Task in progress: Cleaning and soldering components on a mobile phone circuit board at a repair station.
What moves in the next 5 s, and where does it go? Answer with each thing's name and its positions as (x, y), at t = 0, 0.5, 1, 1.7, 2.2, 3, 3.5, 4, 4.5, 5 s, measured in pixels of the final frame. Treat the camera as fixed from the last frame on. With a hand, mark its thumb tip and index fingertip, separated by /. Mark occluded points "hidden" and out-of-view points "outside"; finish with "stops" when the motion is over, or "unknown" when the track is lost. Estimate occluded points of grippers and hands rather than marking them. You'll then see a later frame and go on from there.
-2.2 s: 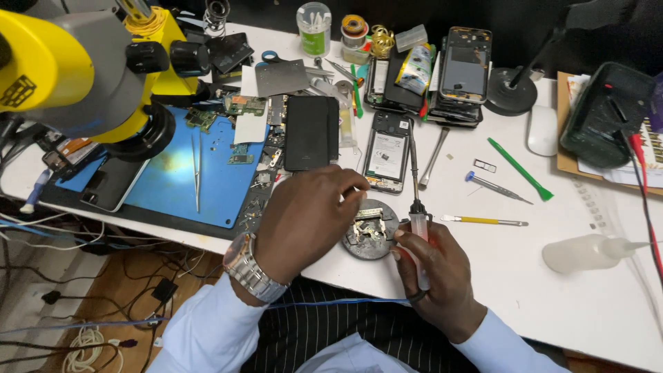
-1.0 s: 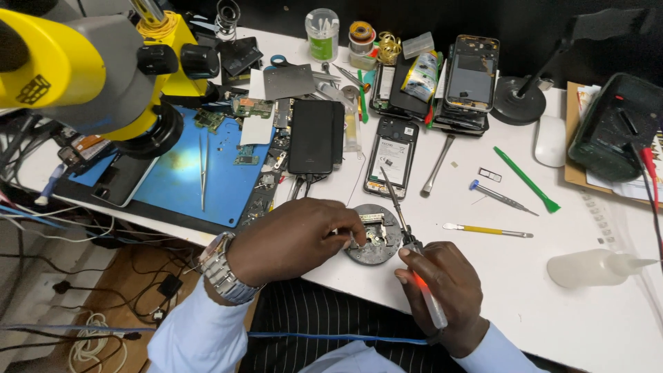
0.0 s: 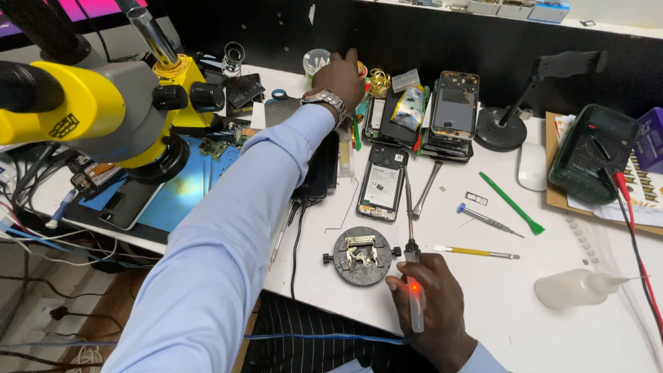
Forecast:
soldering iron with translucent handle: (412, 265) (412, 263) (409, 264) (405, 261) (413, 257) (432, 257) (407, 275) (396, 287) (373, 253) (381, 242)
white spool of solder wire: hidden hidden hidden (368, 82) (359, 61) (360, 116) (330, 290) (315, 297) (284, 267) (273, 269)
small orange spool: (362, 69) (363, 72) (361, 77) (363, 82) (365, 87) hidden hidden hidden hidden hidden
left hand: (360, 80)/(355, 56) (358, 79)/(359, 68) (357, 90)/(356, 74) (374, 74)/(363, 80) (368, 64)/(347, 59) (370, 117)/(371, 110) (370, 291)/(368, 292) (356, 296)/(354, 299) (322, 258)/(323, 265) (313, 260)/(318, 263)
right hand: (391, 281)/(403, 265) (392, 279)/(403, 264) (390, 278)/(399, 262) (387, 278)/(395, 259) (397, 274)/(400, 252) (416, 273)/(414, 252) (385, 294)/(394, 285) (379, 306)/(386, 299) (373, 269)/(362, 262) (361, 256)/(367, 247)

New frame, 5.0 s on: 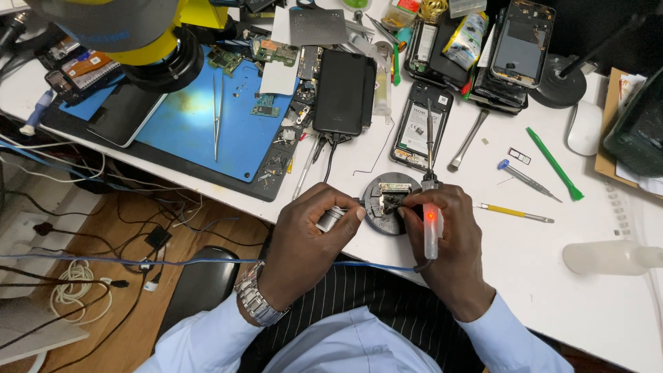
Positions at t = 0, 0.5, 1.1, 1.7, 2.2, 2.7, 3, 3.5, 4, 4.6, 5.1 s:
soldering iron with translucent handle: (430, 197) (469, 231) (498, 212) (469, 282) (462, 283) (458, 281) stops
white spool of solder wire: (330, 219) (362, 228) (364, 227) (366, 226) (368, 214) (367, 213) (368, 213) (368, 213) (369, 213) (370, 213) (366, 208)
left hand: (359, 210)/(361, 213) (384, 221)/(376, 218) outside (379, 211)/(369, 221) (378, 198)/(374, 206) (378, 199)/(373, 205) (378, 199)/(372, 205) (378, 199)/(371, 205) (379, 200)/(371, 206) (380, 200)/(373, 207) (382, 193)/(372, 201)
right hand: (402, 210)/(413, 201) (441, 244)/(460, 214) (482, 217)/(482, 208) (456, 281)/(470, 266) (450, 282)/(454, 266) (445, 272)/(443, 272) (448, 267)/(459, 261) (446, 268)/(446, 264) (450, 269)/(459, 260) (448, 267)/(450, 265) (448, 269)/(446, 266)

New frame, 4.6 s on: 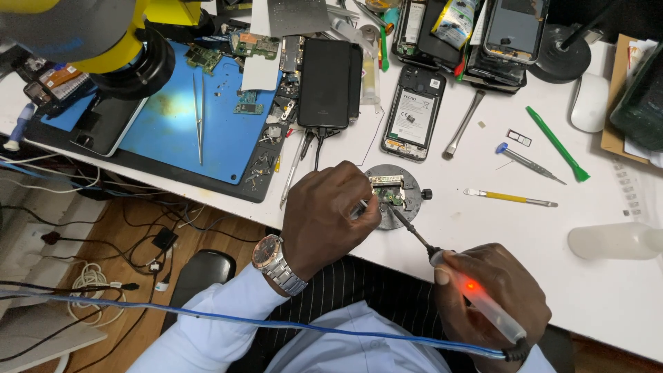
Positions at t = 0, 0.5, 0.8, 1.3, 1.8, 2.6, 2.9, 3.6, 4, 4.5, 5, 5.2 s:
soldering iron with translucent handle: (454, 269) (456, 271) (457, 270) (461, 264) (464, 262) (459, 264) (458, 263) (457, 261) (458, 261) (463, 264) (471, 266) (475, 266)
white spool of solder wire: (358, 208) (353, 204) (253, 134) (233, 131) (216, 129) stops
left hand: (370, 194)/(362, 202) (369, 187)/(359, 196) (278, 121)/(267, 123) (237, 124)/(233, 108) (372, 218)/(370, 210) (387, 231)/(388, 211) (386, 230)/(387, 212) (387, 230)/(387, 212) (387, 230)/(387, 212) (388, 229)/(385, 215) (385, 222)/(384, 216) (393, 210)/(382, 210)
right hand: (442, 261)/(445, 258) (443, 263)/(442, 258) (443, 266)/(452, 255) (442, 259)/(459, 272) (458, 252)/(469, 245) (453, 255)/(459, 249) (451, 255)/(457, 247) (450, 254)/(458, 248) (451, 254)/(460, 248) (455, 255)/(466, 250) (462, 257)/(475, 253) (461, 260)/(479, 252)

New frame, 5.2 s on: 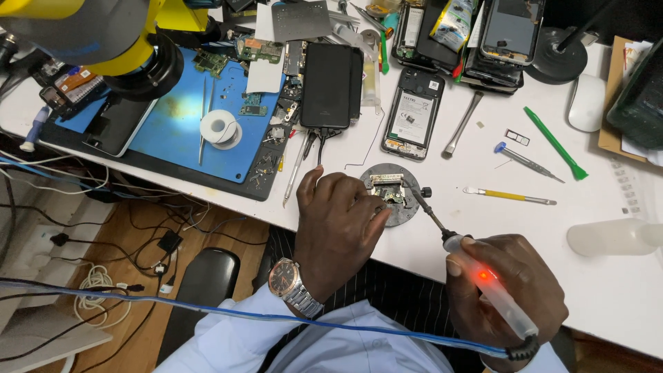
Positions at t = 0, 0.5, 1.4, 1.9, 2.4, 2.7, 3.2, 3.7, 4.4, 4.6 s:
soldering iron with translucent handle: (466, 258) (468, 257) (466, 260) (448, 262) (447, 258) (447, 255) (446, 255) (447, 255) (459, 251) (472, 210)
left hand: (388, 206)/(378, 206) (392, 204)/(375, 212) (348, 148)/(342, 159) (374, 193)/(374, 189) (372, 192)/(376, 185) stops
right hand: (453, 253)/(470, 245) (456, 254)/(471, 244) (452, 258)/(468, 245) (440, 256)/(453, 250) (436, 251)/(450, 245) (436, 250)/(451, 243) (436, 250)/(450, 242) (437, 249)/(450, 244) (448, 246)/(462, 237) (465, 209)/(476, 192)

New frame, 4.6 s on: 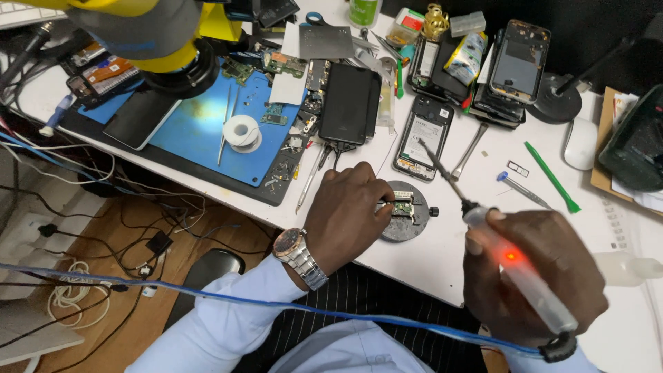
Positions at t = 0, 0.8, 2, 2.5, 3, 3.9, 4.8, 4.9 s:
soldering iron with translucent handle: (489, 232) outside hidden hidden hidden hidden hidden hidden
round grey circuit board clamp: (401, 211) (385, 212) (394, 213) (416, 214) (416, 212) (411, 207) (403, 207) (404, 208)
left hand: (386, 206)/(388, 201) (388, 210)/(384, 207) (386, 213)/(385, 206) (403, 215)/(403, 213) (405, 222)/(411, 205) (398, 214)/(400, 201) (394, 217)/(394, 203) (394, 217)/(394, 204)
right hand: (482, 231)/(493, 216) outside (413, 209)/(413, 197) (416, 221)/(419, 211) (416, 221)/(420, 210) (430, 214)/(434, 198) (432, 225)/(430, 208) (434, 222)/(429, 210)

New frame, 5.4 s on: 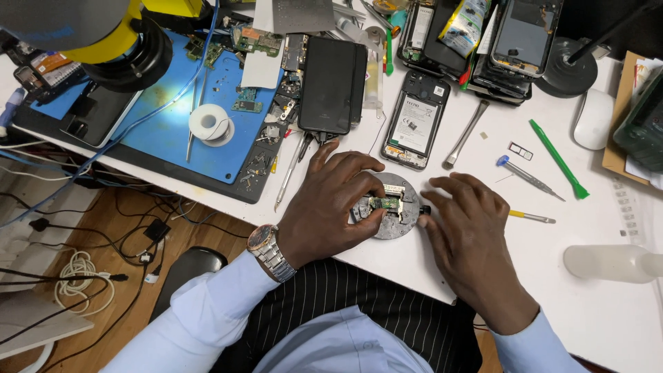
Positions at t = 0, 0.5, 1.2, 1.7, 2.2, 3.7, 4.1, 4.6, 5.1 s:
left hand: (383, 211)/(379, 196) (379, 208)/(383, 196) (386, 217)/(383, 193) (384, 227)/(387, 194) (397, 250)/(388, 167) (398, 247)/(384, 192) (384, 228)/(387, 190) (384, 209)/(391, 178) (396, 251)/(394, 179)
right hand: (423, 215)/(424, 204) (426, 215)/(424, 203) (428, 219)/(425, 201) (425, 221)/(426, 197) (430, 226)/(424, 207) (435, 239)/(424, 200) (430, 233)/(429, 194) (432, 242)/(422, 206) (430, 240)/(423, 203)

